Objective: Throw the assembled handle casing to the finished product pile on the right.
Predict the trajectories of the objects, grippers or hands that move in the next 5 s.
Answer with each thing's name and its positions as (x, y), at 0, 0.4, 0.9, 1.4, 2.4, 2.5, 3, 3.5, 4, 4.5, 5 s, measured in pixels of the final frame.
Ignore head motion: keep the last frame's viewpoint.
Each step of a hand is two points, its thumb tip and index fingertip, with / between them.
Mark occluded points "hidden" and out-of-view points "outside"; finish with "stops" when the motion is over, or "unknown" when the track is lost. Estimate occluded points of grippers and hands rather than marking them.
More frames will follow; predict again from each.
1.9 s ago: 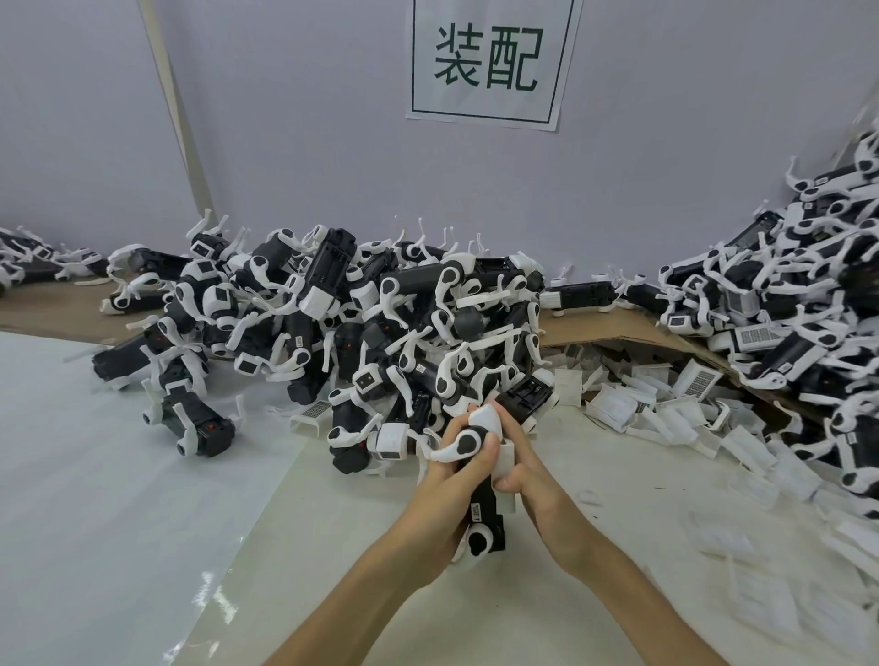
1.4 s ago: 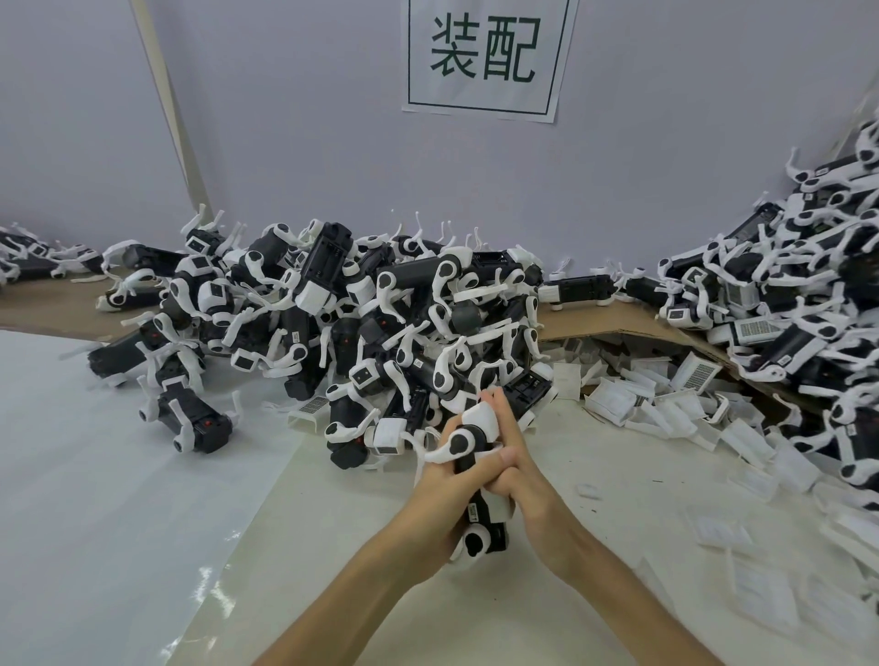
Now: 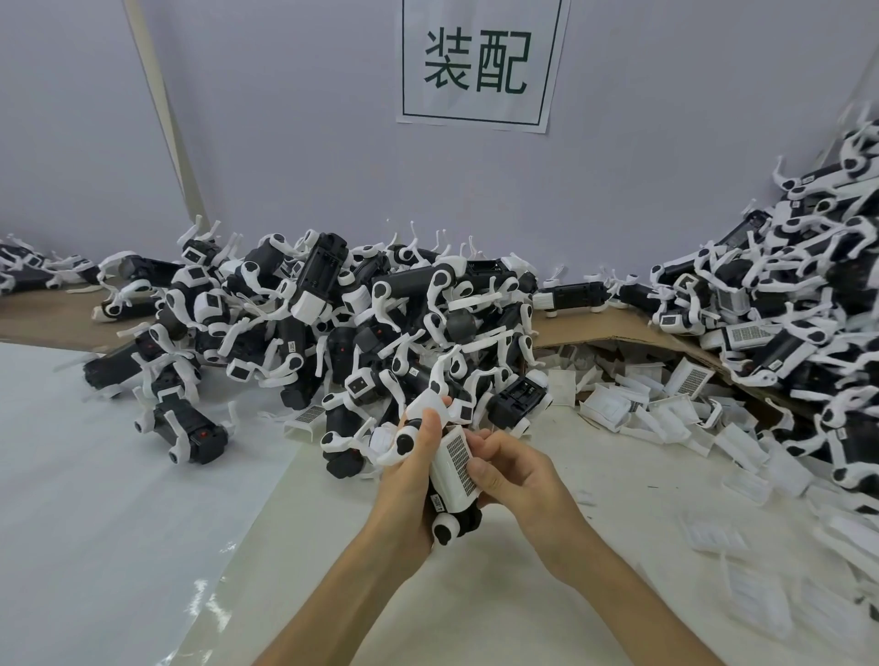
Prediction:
black and white handle with barcode casing: (442, 467) (439, 464) (446, 473) (461, 477) (497, 448) (496, 448) (490, 440) (474, 447) (492, 448) (501, 444) (498, 446)
left hand: (439, 416)/(488, 443) (454, 414)/(445, 398) (491, 455)/(471, 425) (475, 440)/(496, 423) (512, 457)/(514, 430) (507, 463)/(510, 427) (494, 444)/(499, 411) (474, 433)/(494, 426) (498, 441)/(506, 426) (518, 474)/(506, 429) (510, 459)/(500, 434)
right hand: (463, 458)/(466, 471) (439, 497)/(443, 441) (444, 485)/(443, 435) (454, 468)/(433, 455) (495, 435)/(481, 439) (494, 436)/(477, 439) (494, 438)/(476, 434) (469, 465)/(462, 424) (499, 430)/(475, 422) (510, 429)/(486, 420) (500, 428)/(508, 445)

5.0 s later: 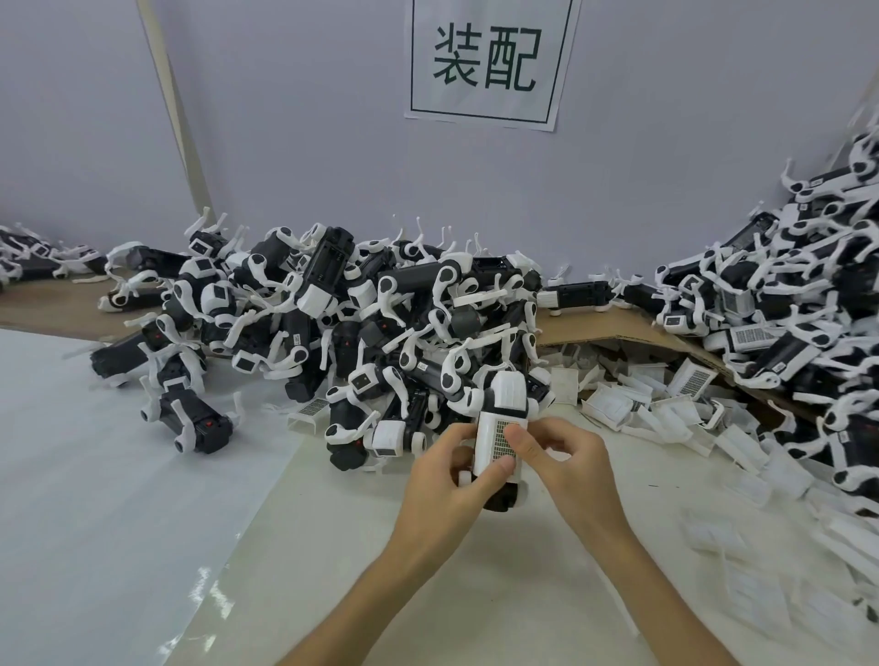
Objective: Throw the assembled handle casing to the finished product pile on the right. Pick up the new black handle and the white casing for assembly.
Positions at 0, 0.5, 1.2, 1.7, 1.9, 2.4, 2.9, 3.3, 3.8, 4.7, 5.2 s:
black and white handle with barcode casing: (501, 441) (514, 459) outside hidden hidden hidden hidden hidden hidden hidden hidden
black handle with white legs: (534, 389) (534, 389) (534, 389) (534, 389) (534, 389) (534, 389) (538, 396) (594, 397) (555, 377) (485, 446) (504, 457)
white casing with barcode: hidden hidden hidden hidden hidden hidden hidden (530, 433) (533, 444) (538, 462) (527, 442)
left hand: (512, 455)/(503, 429) (508, 453)/(515, 444) (455, 420)/(494, 432) (457, 440)/(443, 404) (459, 446)/(454, 424) (466, 458)/(469, 419) (470, 459)/(460, 406) (467, 457)/(467, 418) (486, 428)/(517, 425) (500, 452)/(500, 463) (514, 467)/(515, 466)
right hand: (503, 424)/(511, 440) (532, 432)/(518, 404) (856, 94)/(827, 113) (552, 462)/(567, 433) (521, 463)/(534, 423) (502, 463)/(523, 407) (504, 453)/(526, 404) (596, 415)/(591, 419) (577, 418)/(556, 412) (524, 479)/(543, 477) (540, 447)/(518, 432)

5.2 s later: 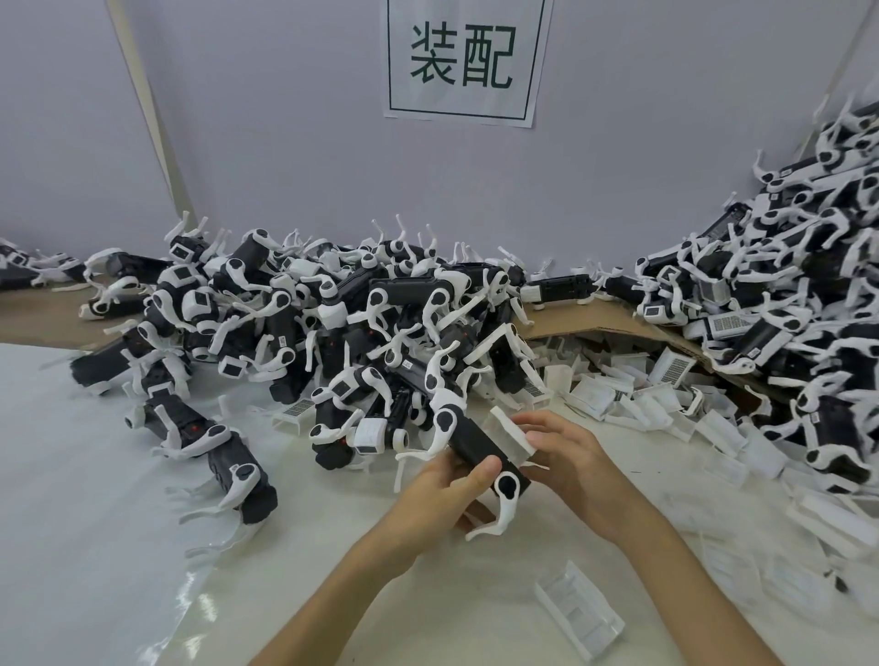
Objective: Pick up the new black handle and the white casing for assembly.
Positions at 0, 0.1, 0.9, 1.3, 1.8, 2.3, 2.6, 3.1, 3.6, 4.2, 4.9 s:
black handle with white legs: (477, 446) (476, 447) (482, 454) (481, 449) (476, 445) (475, 446) (475, 449) (479, 453) (479, 447) (489, 445) (492, 474)
white casing with barcode: (510, 434) (508, 435) (515, 428) (498, 427) (492, 425) (493, 431) (493, 433) (495, 442) (487, 442) (492, 442) (492, 477)
left hand: (496, 458)/(499, 458) (498, 460)/(500, 456) (475, 427)/(499, 457) (482, 425)/(507, 457) (476, 432)/(495, 459) (477, 428)/(504, 454) (480, 429)/(500, 454) (489, 431)/(504, 449) (459, 429)/(498, 456) (481, 435)/(504, 453) (501, 459)/(515, 470)
right hand: (522, 438)/(502, 424) (520, 440)/(497, 425) (514, 459)/(504, 404) (511, 472)/(489, 422) (517, 436)/(489, 394) (503, 460)/(485, 422) (508, 467)/(489, 427) (505, 444)/(496, 444) (487, 447)/(478, 427) (497, 436)/(469, 424) (552, 403)/(537, 447)

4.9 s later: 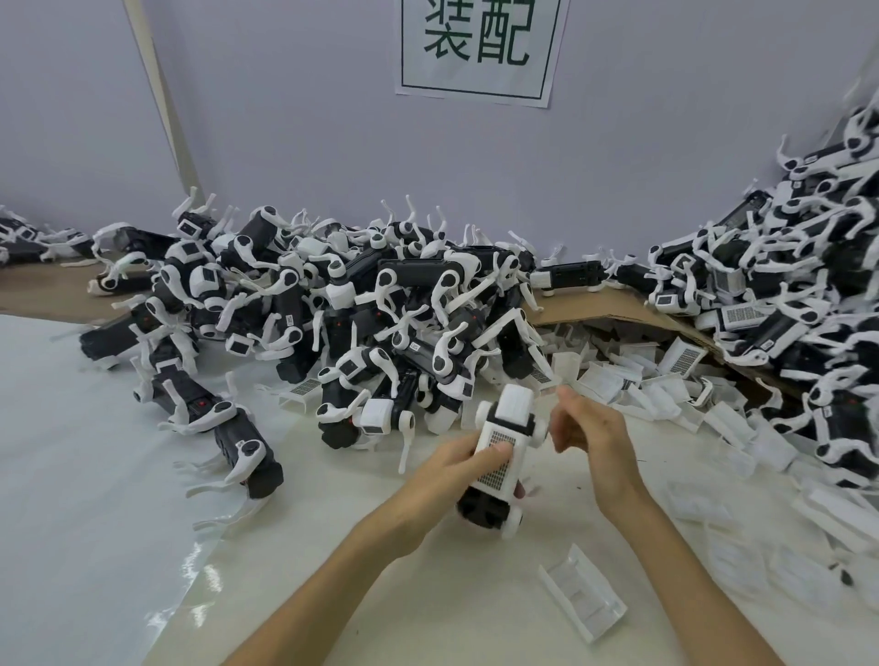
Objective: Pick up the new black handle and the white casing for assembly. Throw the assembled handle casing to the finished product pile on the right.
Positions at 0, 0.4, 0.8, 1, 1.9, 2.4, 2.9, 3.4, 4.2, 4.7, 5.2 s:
black handle with white legs: (499, 457) (494, 451) (497, 450) (498, 451) outside hidden hidden hidden hidden hidden hidden
black handle with white legs: (426, 358) (426, 358) (426, 358) (426, 358) (426, 358) (426, 358) (426, 358) (432, 347) (515, 482) (482, 428) (479, 423)
white casing with barcode: (582, 593) (582, 593) (582, 593) (582, 593) (582, 593) (582, 593) (582, 593) (582, 593) (582, 593) (581, 595) (550, 407)
left hand: (508, 442)/(521, 453) (516, 453)/(501, 454) (521, 457)/(509, 451) (519, 460)/(514, 449) (465, 413)/(483, 438) (438, 414)/(424, 363) (446, 421)/(456, 407) (413, 427)/(439, 422) (505, 436)/(505, 462) (484, 422)/(471, 402) (481, 418)/(473, 389)
right hand: (561, 388)/(544, 432) (493, 439)/(486, 416) (500, 437)/(495, 422) (526, 423)/(500, 405) (816, 93)/(793, 100) (521, 438)/(528, 411) (472, 439)/(503, 366) (448, 349)/(452, 348) (516, 422)/(501, 422) (569, 578)/(566, 554) (549, 421)/(555, 417)

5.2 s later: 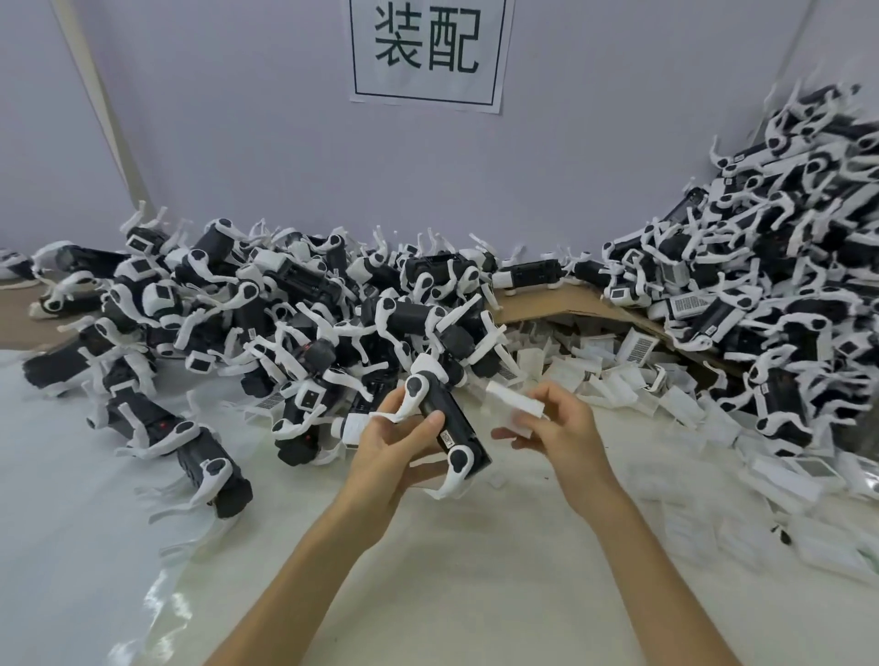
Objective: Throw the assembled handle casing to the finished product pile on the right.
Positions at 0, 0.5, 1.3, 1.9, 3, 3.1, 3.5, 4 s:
black handle with white legs: (448, 423) (448, 420) (460, 430) (458, 427) (465, 424) (463, 425) (460, 462) (461, 458)
white casing with barcode: (514, 402) (490, 425) (474, 430) (469, 423) (466, 422) (465, 428) (463, 457) (461, 454)
left hand: (448, 419)/(440, 391) (457, 429)/(429, 368) (469, 434)/(445, 380) (459, 425)/(446, 385) (468, 428)/(475, 407) (458, 422)/(474, 410) (441, 424)/(467, 451) (457, 417)/(474, 450)
right hand: (514, 416)/(519, 412) (480, 434)/(479, 414) (476, 429)/(473, 418) (482, 424)/(469, 417) (470, 428)/(446, 434) (480, 417)/(449, 433) (492, 423)/(466, 393) (487, 416)/(481, 412)

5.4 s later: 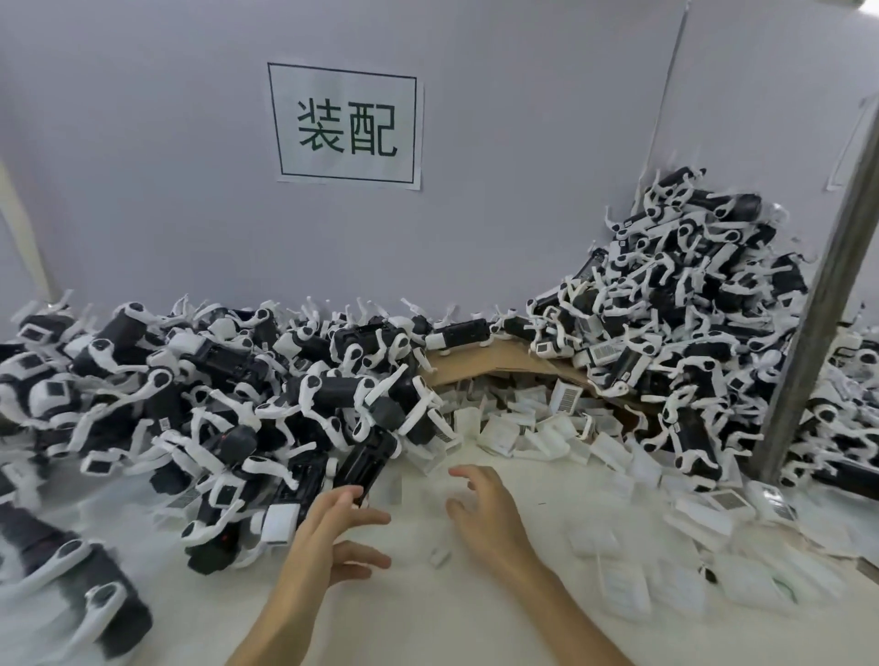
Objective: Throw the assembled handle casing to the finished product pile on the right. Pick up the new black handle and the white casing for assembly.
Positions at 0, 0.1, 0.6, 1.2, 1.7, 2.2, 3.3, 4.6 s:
black handle with white legs: (389, 409) (389, 409) (390, 409) (431, 412) (327, 477) (359, 493) (363, 504) (397, 514)
white casing with barcode: hidden hidden hidden hidden (546, 445) (546, 445) (458, 485) (409, 510)
left hand: (350, 489)/(364, 490) (344, 489)/(357, 484) (347, 493)/(362, 487) (385, 504)/(375, 472) (334, 481)/(361, 487) (350, 485)/(380, 500) (363, 494)/(388, 504) (401, 530)/(416, 519)
right hand: (450, 501)/(447, 469) (447, 502)/(444, 469) (386, 429)/(399, 384) (457, 435)/(431, 448) (410, 481)/(392, 503) (521, 515)/(523, 466) (463, 465)/(436, 472) (408, 480)/(379, 498)

